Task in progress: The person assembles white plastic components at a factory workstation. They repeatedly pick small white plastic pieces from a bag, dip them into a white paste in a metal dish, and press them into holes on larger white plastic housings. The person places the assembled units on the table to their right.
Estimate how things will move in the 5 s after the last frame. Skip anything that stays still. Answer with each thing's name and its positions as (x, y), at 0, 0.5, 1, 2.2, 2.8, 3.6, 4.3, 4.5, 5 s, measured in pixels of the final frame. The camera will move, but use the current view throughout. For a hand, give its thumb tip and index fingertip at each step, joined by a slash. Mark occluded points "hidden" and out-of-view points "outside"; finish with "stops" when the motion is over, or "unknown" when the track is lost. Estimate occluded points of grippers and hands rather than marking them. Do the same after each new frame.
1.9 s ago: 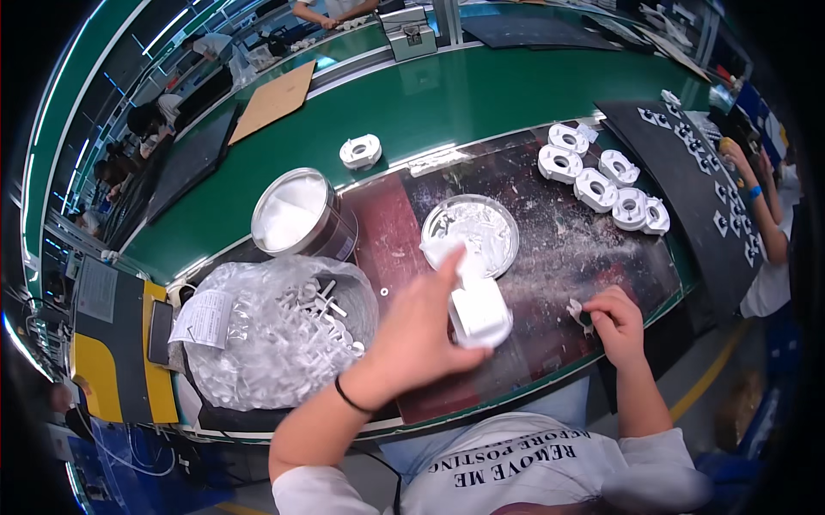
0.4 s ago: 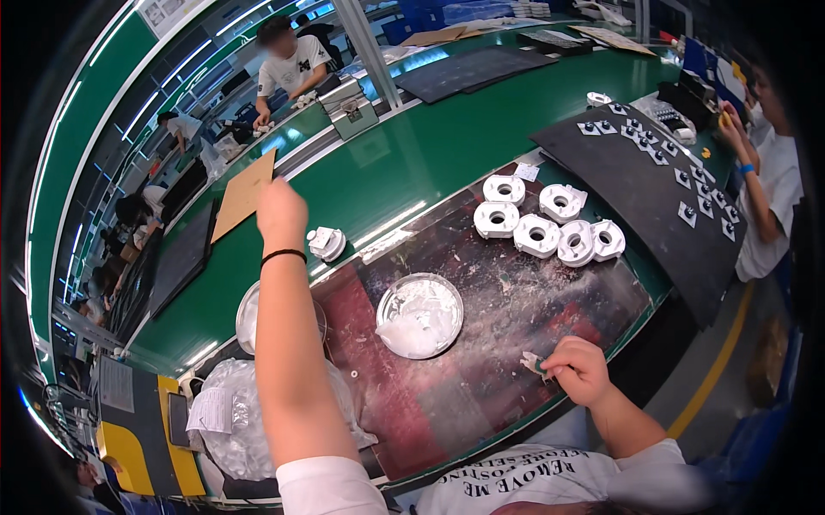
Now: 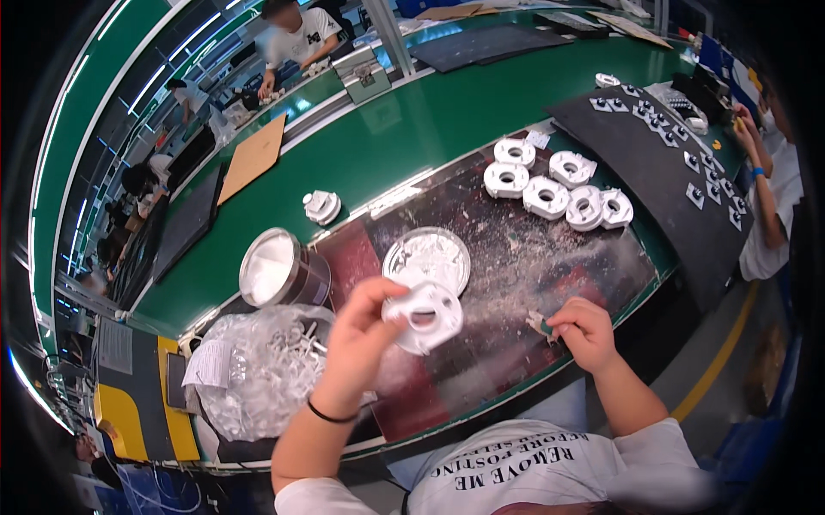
round white plastic housing: (424, 317) (448, 371) (450, 371) (455, 366) (457, 369) (457, 370) (457, 379) stops
square white plate with holes: hidden hidden hidden (622, 263) (449, 370) (448, 371) (454, 378) stops
left hand: (402, 319)/(405, 289) (444, 389)/(430, 382) (453, 412)/(426, 341) (468, 395)/(440, 334) (469, 397)/(436, 330) (472, 401)/(438, 330) (323, 327)/(325, 323) (333, 315)/(331, 302) (428, 340)/(422, 327)
right hand: (561, 325)/(551, 324) (558, 326)/(548, 321) (677, 238)/(677, 224) (634, 259)/(635, 252) (461, 358)/(461, 339) (462, 363)/(469, 343) (462, 281)/(464, 273) (465, 289)/(468, 278) (447, 328)/(447, 311)

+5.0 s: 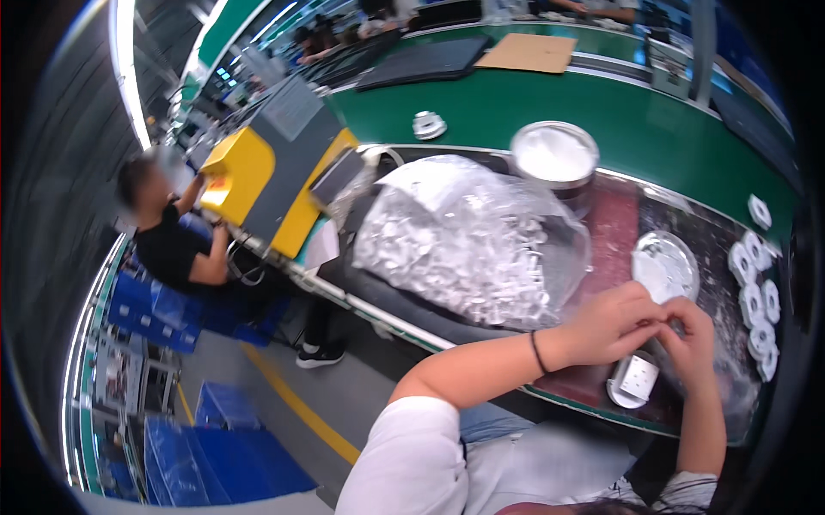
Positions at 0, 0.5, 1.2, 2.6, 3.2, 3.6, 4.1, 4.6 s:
small white flat-headed plastic pin: hidden (695, 288) (682, 287) (693, 286) (706, 276) (681, 335) (650, 353) (640, 359)
left hand: (645, 331)/(653, 316) (607, 323)/(620, 315) (604, 331)/(617, 324) (605, 332)/(617, 326) (606, 334)/(618, 327) (599, 398)/(644, 310) (601, 403)/(654, 320) (600, 402)/(654, 320)
right hand: (652, 332)/(660, 318) (699, 297)/(701, 288) (688, 301)/(684, 292) (698, 297)/(696, 285) (707, 289)/(702, 283) (674, 343)/(671, 333) (643, 362)/(644, 350) (673, 374)/(671, 352)

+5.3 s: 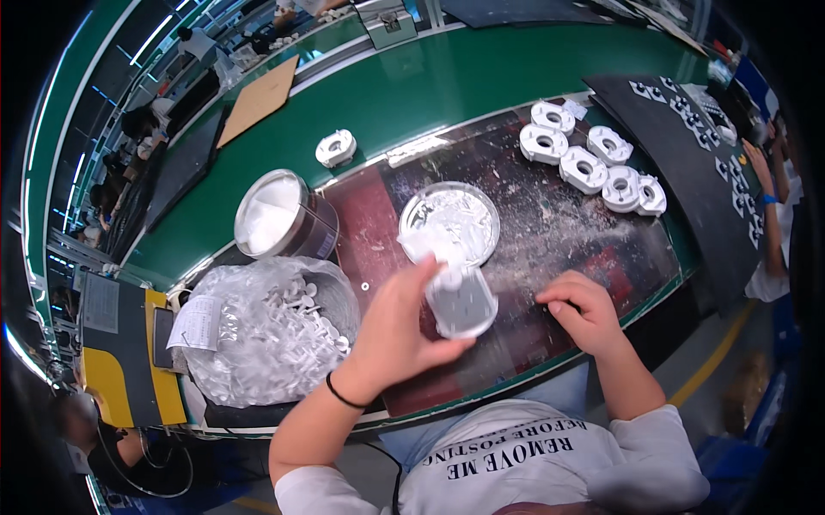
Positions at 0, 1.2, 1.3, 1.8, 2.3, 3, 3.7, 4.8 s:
round white plastic housing: (462, 303) (356, 134) stops
round white plastic housing: (336, 148) hidden hidden (438, 183) (455, 340) (456, 342) (486, 356) (486, 356)
square white plate with holes: (462, 303) (356, 130) stops
left hand: (461, 336)/(430, 244) (300, 141)/(296, 141) (297, 126)/(293, 123) (398, 183)/(402, 131) (432, 323)/(445, 303) (435, 308)/(443, 306) (222, 305)/(222, 295) (341, 318)/(331, 291)
right hand: (551, 306)/(543, 298) (532, 302)/(518, 294) (530, 301)/(517, 291) (533, 287)/(519, 278) (526, 275)/(513, 264) (529, 280)/(516, 270) (550, 294)/(543, 287) (551, 299)/(543, 291)

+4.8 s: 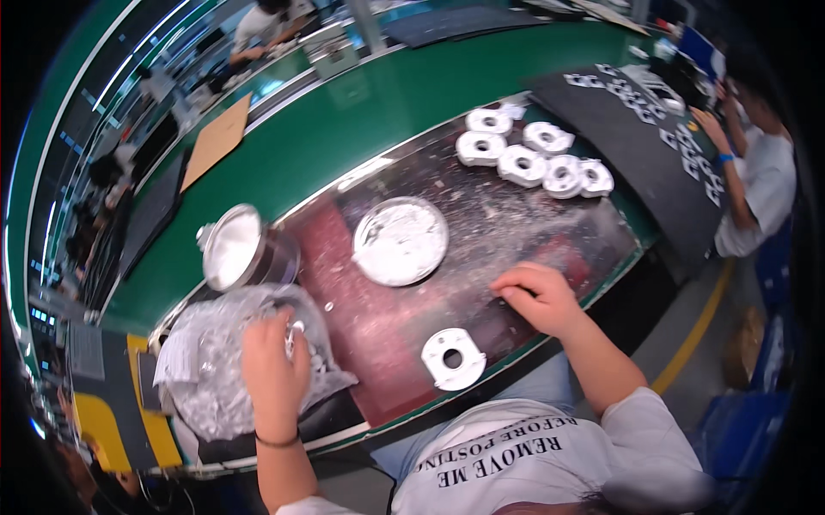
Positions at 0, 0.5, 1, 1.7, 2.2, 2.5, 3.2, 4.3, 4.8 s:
round white plastic housing: (452, 359) (442, 361) (433, 349) (436, 350) (441, 347) stops
square white plate with holes: hidden (704, 168) (688, 164) (662, 206) (658, 218) (629, 230) (443, 344) stops
left hand: (308, 343)/(294, 317) (453, 396)/(421, 322) (433, 381)/(395, 310) (435, 383)/(405, 314) (444, 379)/(419, 318) (445, 375)/(418, 311) (459, 374)/(427, 306) (438, 374)/(402, 310) (298, 331)/(298, 321)
right hand: (505, 293)/(495, 287) (616, 241)/(608, 233) (665, 175)/(675, 166) (645, 247)/(650, 222) (658, 237)/(657, 230) (632, 242)/(640, 227) (463, 331)/(454, 307) (478, 313)/(479, 281) (513, 289)/(513, 256)

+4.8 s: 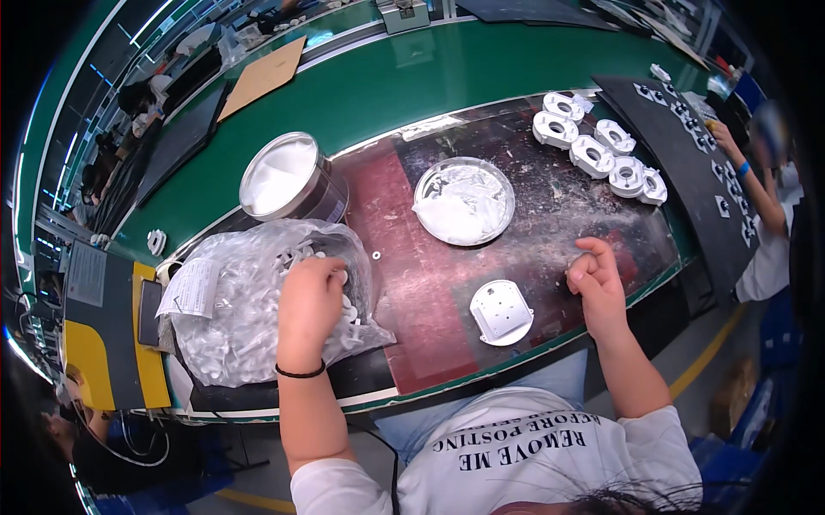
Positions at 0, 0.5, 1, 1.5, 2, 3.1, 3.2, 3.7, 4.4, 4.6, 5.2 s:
small white flat-headed plastic pin: (343, 276) (340, 244) (436, 316) (518, 208) (505, 215) (507, 219) (507, 219) (517, 220) (500, 271) (500, 277) (492, 289)
left hand: (335, 275)/(337, 264) (346, 257)/(339, 261) (445, 325)/(428, 317) (457, 320)/(444, 284) (466, 327)/(464, 289) (468, 331)/(469, 294) (468, 331)/(469, 294) (472, 333)/(468, 289) (498, 353)/(471, 258) stops
right hand: (570, 273)/(574, 241) (549, 292)/(545, 278) (454, 325)/(447, 304) (523, 222)/(518, 206) (519, 223)/(511, 216) (527, 227)/(515, 218) (527, 228)/(515, 217) (525, 231)/(521, 216) (501, 289)/(492, 277) (502, 293)/(495, 283) (533, 269)/(508, 255)

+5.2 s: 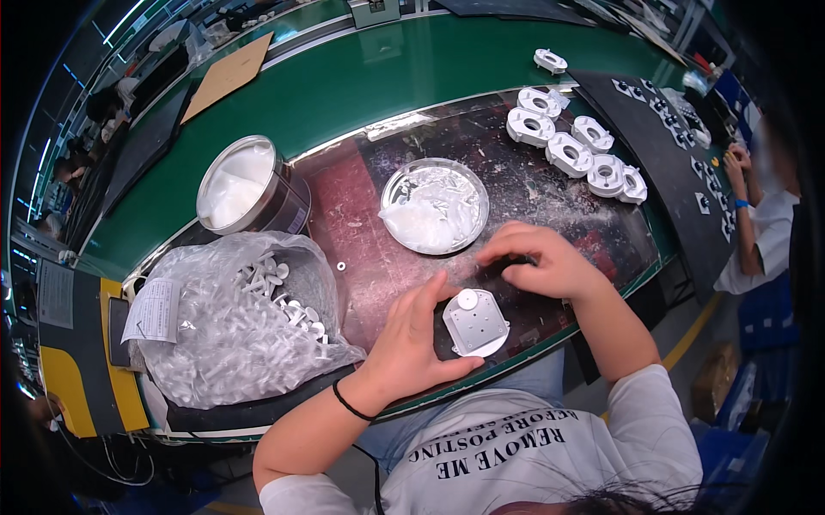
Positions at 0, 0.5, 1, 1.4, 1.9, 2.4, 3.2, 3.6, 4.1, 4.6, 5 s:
round white plastic housing: (476, 324) (451, 309) (349, 111) (258, 138) stops
round white plastic housing: (550, 61) (550, 61) (550, 61) (550, 61) (550, 61) (469, 68) (432, 317) (457, 313) (466, 303) (464, 285) (464, 285)
square white plate with holes: (478, 323) (456, 306) (353, 103) (315, 124) stops
small white flat-headed plastic pin: (467, 299) (440, 280) (336, 98) (301, 120) (301, 120) (301, 120) hidden hidden hidden hidden hidden
left hand: (473, 362)/(444, 266) (459, 342)/(410, 243) (378, 111)/(326, 78) (332, 115)/(291, 87) (428, 357)/(461, 331) (434, 356)/(457, 332) (452, 347)/(414, 260) (461, 350)/(449, 261) (457, 345)/(450, 265) (261, 438)/(216, 444) (249, 417)/(190, 426)
right hand: (509, 276)/(482, 263) (529, 242)/(514, 237) (523, 237)/(512, 229) (516, 248)/(503, 242) (489, 134)/(476, 128) (472, 80)/(476, 74) (469, 292)/(442, 293) (487, 294)/(469, 294) (488, 279)/(481, 286) (506, 267)/(501, 265) (513, 283)/(510, 266)

